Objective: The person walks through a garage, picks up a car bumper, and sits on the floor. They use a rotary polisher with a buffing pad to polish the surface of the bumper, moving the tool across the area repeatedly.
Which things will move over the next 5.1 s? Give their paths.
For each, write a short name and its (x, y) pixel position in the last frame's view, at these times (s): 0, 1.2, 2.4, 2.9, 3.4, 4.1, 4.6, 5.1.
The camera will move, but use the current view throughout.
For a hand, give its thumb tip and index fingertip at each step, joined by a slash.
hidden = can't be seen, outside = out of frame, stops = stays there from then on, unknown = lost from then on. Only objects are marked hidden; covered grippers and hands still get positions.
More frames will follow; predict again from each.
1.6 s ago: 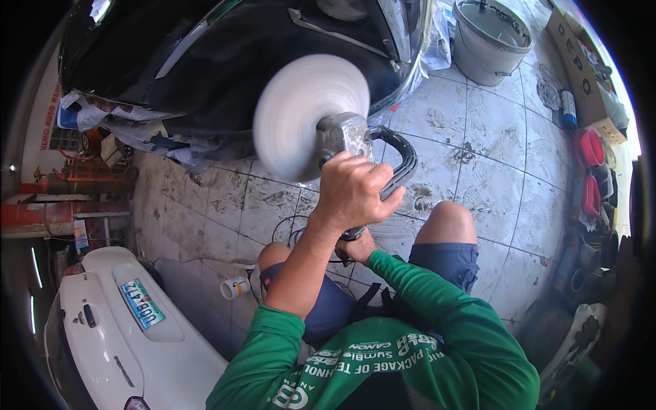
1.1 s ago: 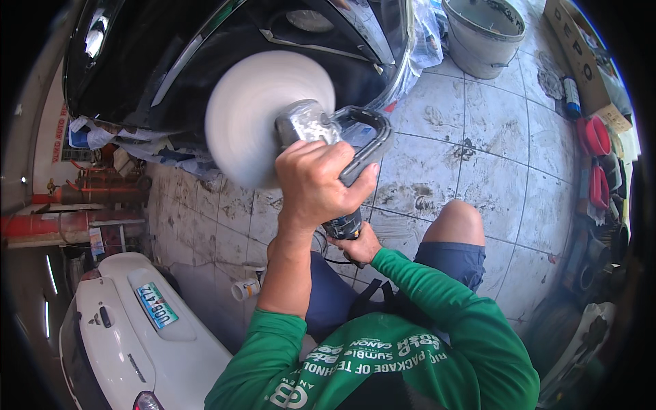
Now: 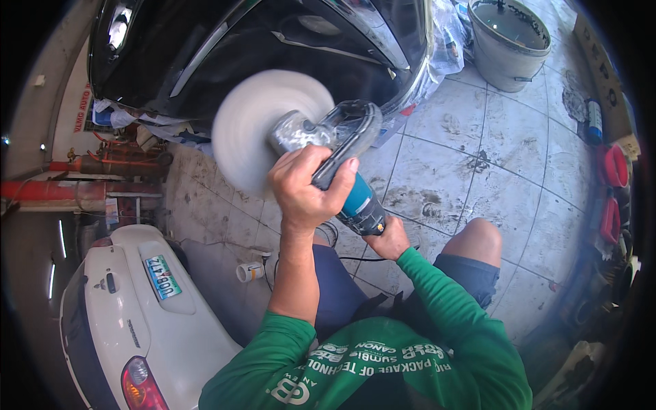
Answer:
rotary polisher with wool pad: (305, 146) (346, 125) (341, 123) (274, 161) (346, 118) (290, 112) (307, 103) (267, 138)
left hand: (348, 159)/(332, 158) (404, 149)/(383, 148) (395, 147)/(377, 144) (302, 188)/(289, 180) (378, 164)/(354, 166) (326, 152)/(304, 158) (328, 150)/(308, 154) (256, 178)/(249, 175)
right hand: (363, 234)/(370, 228) (364, 235)/(366, 233) (364, 231)/(367, 225) (339, 231)/(348, 224) (365, 222)/(369, 219) (373, 190)/(380, 185) (388, 187)/(399, 184) (381, 190)/(390, 177)

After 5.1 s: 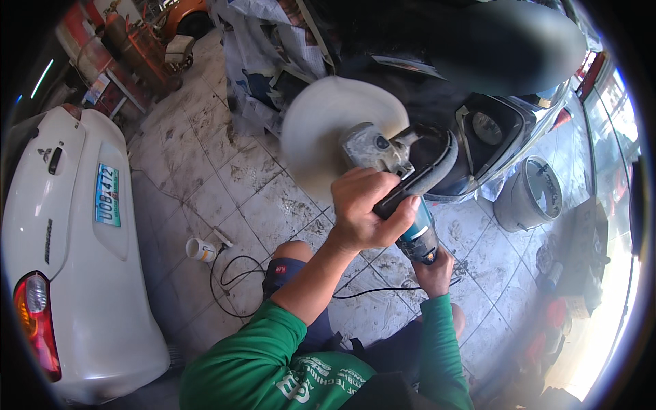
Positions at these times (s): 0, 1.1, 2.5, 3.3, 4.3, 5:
rotary polisher with wool pad: (376, 159) (335, 109) (364, 186) (433, 198) (416, 200) (409, 196)
left hand: (409, 199)/(395, 191) (361, 163)/(345, 151) (419, 236)/(399, 224) (473, 246)/(461, 235) (443, 261)/(438, 250) (440, 261)/(436, 249)
right hand: (411, 254)/(422, 248) (360, 227)/(366, 211) (363, 275)/(367, 268) (370, 286)/(371, 287) (326, 275)/(329, 260) (321, 277)/(319, 262)

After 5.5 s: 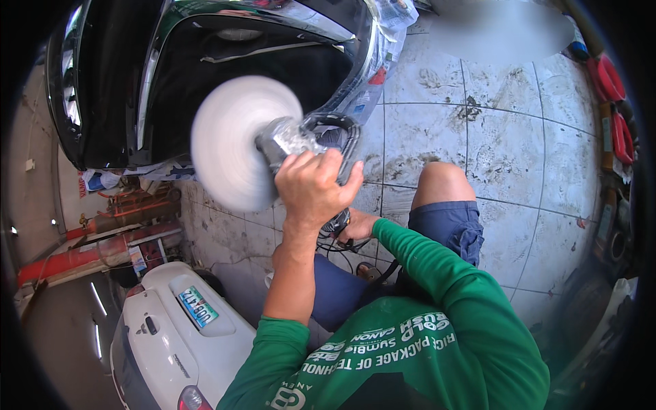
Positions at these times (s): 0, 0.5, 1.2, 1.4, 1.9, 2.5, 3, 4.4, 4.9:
rotary polisher with wool pad: (285, 151) (286, 153) (324, 99) (295, 117) (295, 122) (294, 152) (353, 176) (523, 324) (537, 326)
small white tub of polishing compound: (276, 280) (276, 280) (276, 280) (276, 280) (276, 280) (276, 280) (276, 280) (322, 218) (322, 223)
left hand: (355, 164)/(335, 168) (331, 182)/(312, 181) (371, 149)/(350, 150) (336, 176)/(317, 176) (328, 171)/(304, 174) (326, 201)/(305, 201) (251, 245)/(240, 238) (333, 233)/(329, 226) (330, 242)/(331, 234)
right hand: (339, 242)/(332, 235) (345, 228)/(344, 220) (375, 201)/(374, 193) (372, 206)/(372, 186) (358, 204)/(360, 188) (367, 198)/(359, 168) (362, 223)/(364, 184) (505, 384)/(530, 295) (524, 355)/(534, 281)

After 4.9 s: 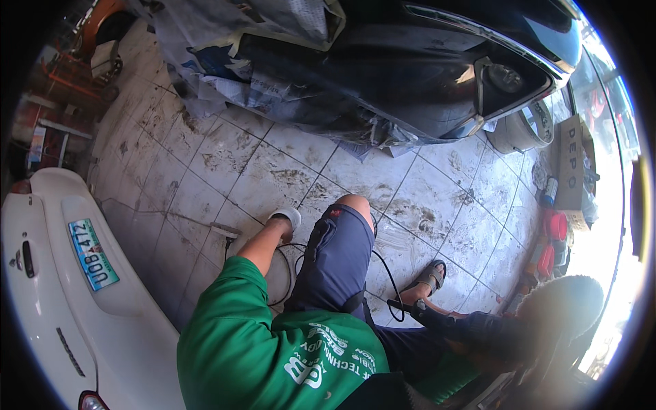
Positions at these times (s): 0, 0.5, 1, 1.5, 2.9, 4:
rotary polisher with wool pad: (518, 333) (523, 304) (526, 306) (511, 324) (517, 330) (525, 306)
left hand: (283, 241)/(283, 233) (293, 193)/(281, 195) (363, 104)/(330, 74) (430, 139)/(448, 110) (435, 118)/(454, 78) (344, 142)/(334, 102)
right hand: (513, 349)/(513, 312) (522, 321)/(516, 282) (526, 328)/(522, 285) (509, 357)/(514, 304) (512, 365)/(516, 316) (526, 333)/(535, 297)

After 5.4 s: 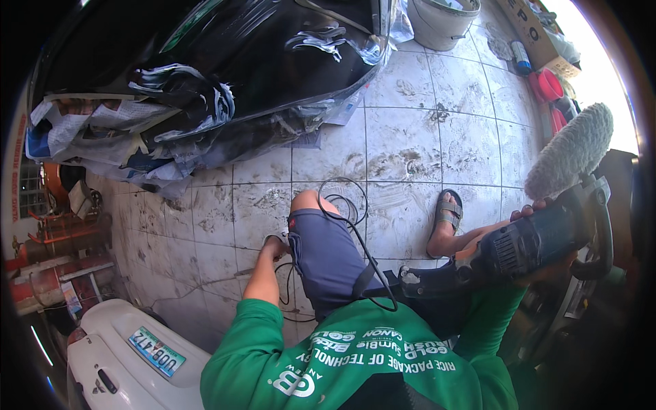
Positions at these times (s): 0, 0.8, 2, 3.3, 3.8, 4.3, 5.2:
rotary polisher with wool pad: (548, 225) (541, 179) (467, 85) (454, 89) (458, 91) (408, 116) (365, 173)
left hand: (287, 248)/(284, 251) (320, 130)/(296, 90) (405, 92)/(390, 58) (357, 137)/(313, 123) (377, 127)/(340, 123) (353, 124)/(340, 116) (389, 172)/(376, 177)
right hand: (576, 248)/(552, 198) (567, 210)/(537, 157) (485, 83)/(453, 82) (473, 80)/(442, 82) (481, 89)/(445, 88) (447, 140)/(420, 132) (434, 195)/(408, 158)

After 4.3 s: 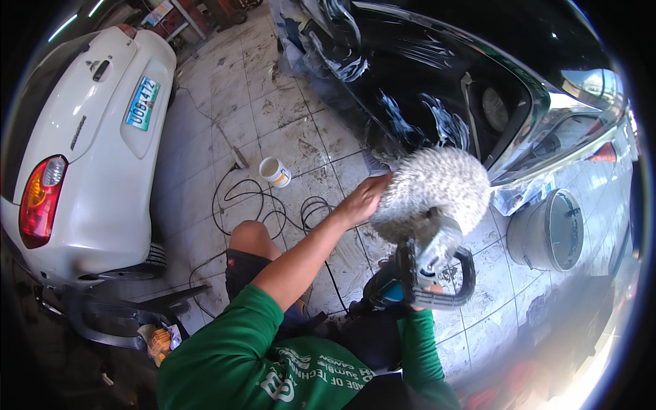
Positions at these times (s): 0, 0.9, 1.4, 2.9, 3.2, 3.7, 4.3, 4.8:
rotary polisher with wool pad: (425, 236) (355, 214) (358, 169) (361, 162) (389, 195) (392, 197) (431, 240) (381, 184)
left hand: (393, 185)/(397, 173) (365, 235)/(356, 225) (363, 187)/(350, 184) (363, 165)/(356, 165) (395, 198)/(388, 198) (403, 206)/(394, 207) (444, 247)/(434, 243) (387, 198)/(376, 198)
right hand: (417, 279)/(416, 254) (365, 290)/(391, 255) (388, 238)/(403, 228) (404, 227)/(416, 222) (429, 258)/(439, 252) (427, 263)/(437, 257) (450, 297)/(460, 295) (420, 248)/(431, 244)

